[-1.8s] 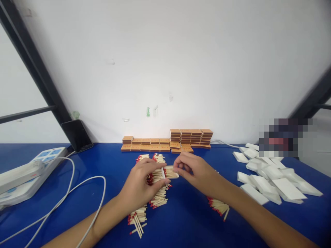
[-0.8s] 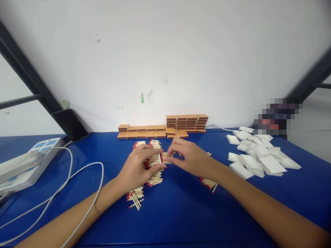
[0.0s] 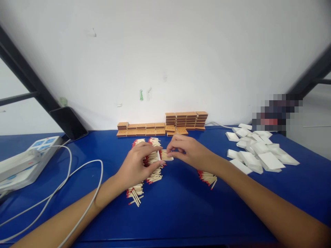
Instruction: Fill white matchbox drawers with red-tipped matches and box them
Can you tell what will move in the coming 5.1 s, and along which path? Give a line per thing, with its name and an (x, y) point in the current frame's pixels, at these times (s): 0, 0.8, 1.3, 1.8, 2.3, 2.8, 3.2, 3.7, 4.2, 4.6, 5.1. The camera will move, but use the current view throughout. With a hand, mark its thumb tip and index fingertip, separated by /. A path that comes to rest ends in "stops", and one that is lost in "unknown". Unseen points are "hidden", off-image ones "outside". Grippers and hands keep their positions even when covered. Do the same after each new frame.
small bunch of red-tipped matches: hidden (190, 149) (190, 148) (187, 145) (186, 145) (185, 146) (185, 145) (175, 148) (167, 153) stops
right hand: (168, 153)/(168, 155) (183, 141)/(183, 143) (195, 145)/(195, 147) (197, 147)/(194, 148) (191, 144)/(191, 145) (190, 146)/(190, 148) (188, 145)/(188, 146) (179, 145)/(181, 148) (170, 155)/(171, 158) (168, 154)/(170, 157) (171, 153)/(174, 156)

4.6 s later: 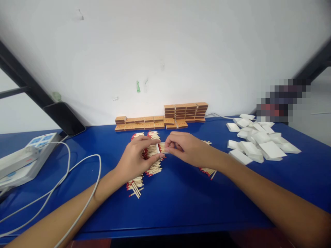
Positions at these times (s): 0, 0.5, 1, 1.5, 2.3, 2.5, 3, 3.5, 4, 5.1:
small bunch of red-tipped matches: hidden hidden hidden (193, 142) (192, 141) (192, 141) (184, 141) (177, 150) (168, 147) hidden
right hand: (167, 147)/(169, 150) (169, 146)/(173, 149) (169, 141)/(173, 144) (194, 138)/(195, 138) (196, 142)/(199, 142) (198, 143)/(198, 143) (186, 144)/(189, 145) (183, 152)/(183, 153) (174, 148)/(176, 150) (196, 139)/(195, 140)

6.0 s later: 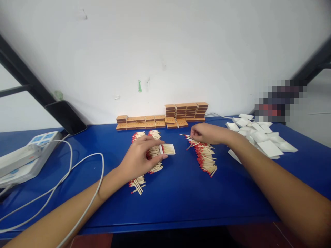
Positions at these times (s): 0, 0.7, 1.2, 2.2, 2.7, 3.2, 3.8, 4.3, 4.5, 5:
small bunch of red-tipped matches: (190, 139) (168, 146) (169, 146) hidden hidden hidden hidden hidden hidden hidden
small bunch of red-tipped matches: hidden hidden hidden (190, 139) (184, 136) (184, 136) (184, 137) (178, 136) (168, 142) (168, 145)
right hand: (194, 139)/(195, 141) (169, 147)/(171, 149) (174, 143)/(174, 144) (195, 140)/(194, 141) (185, 136)/(186, 135) (186, 134)/(188, 137) (185, 137)/(186, 137) (180, 135)/(183, 138) (173, 140)/(177, 143) (168, 145)/(172, 146)

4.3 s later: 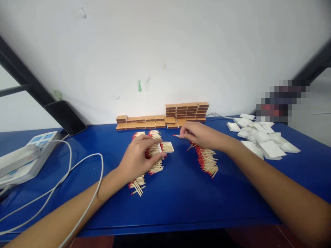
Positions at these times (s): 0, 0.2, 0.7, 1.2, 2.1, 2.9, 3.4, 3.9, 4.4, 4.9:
small bunch of red-tipped matches: (178, 136) (168, 142) (168, 146) (168, 145) hidden hidden hidden hidden hidden hidden
small bunch of red-tipped matches: hidden hidden hidden hidden (197, 142) (193, 135) (194, 132) (191, 132) (166, 144) (167, 143)
right hand: (181, 135)/(183, 138) (173, 140)/(178, 144) (169, 146)/(172, 147) (172, 144)/(176, 145) (202, 141)/(200, 141) (197, 140)/(196, 141) (197, 133)/(198, 135) (192, 131)/(194, 135) (167, 145)/(171, 148) (172, 142)/(175, 144)

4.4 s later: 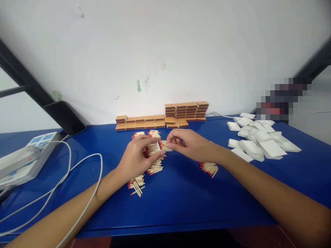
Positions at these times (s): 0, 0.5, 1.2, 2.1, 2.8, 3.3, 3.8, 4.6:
right hand: (166, 145)/(170, 148) (171, 141)/(174, 144) (170, 144)/(174, 146) (175, 135)/(179, 138) (196, 141)/(195, 141) (199, 139)/(199, 140) (191, 136)/(197, 136) (185, 138)/(188, 139)

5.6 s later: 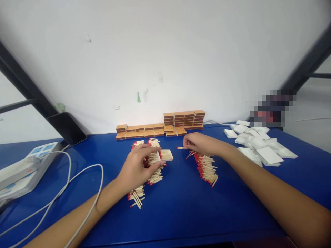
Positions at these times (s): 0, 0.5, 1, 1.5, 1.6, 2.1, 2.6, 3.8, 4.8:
small bunch of red-tipped matches: (182, 148) (181, 148) (166, 152) hidden hidden hidden hidden hidden hidden
small bunch of red-tipped matches: hidden hidden hidden (194, 151) (194, 151) (192, 149) (189, 147) (181, 146) (179, 149)
right hand: (186, 147)/(186, 149) (189, 147)/(187, 150) (171, 149)/(174, 153) (193, 146)/(192, 147) (198, 149)/(196, 149) (198, 149)/(197, 149) (197, 147)/(195, 149) (188, 146)/(187, 148) (186, 149)/(186, 151)

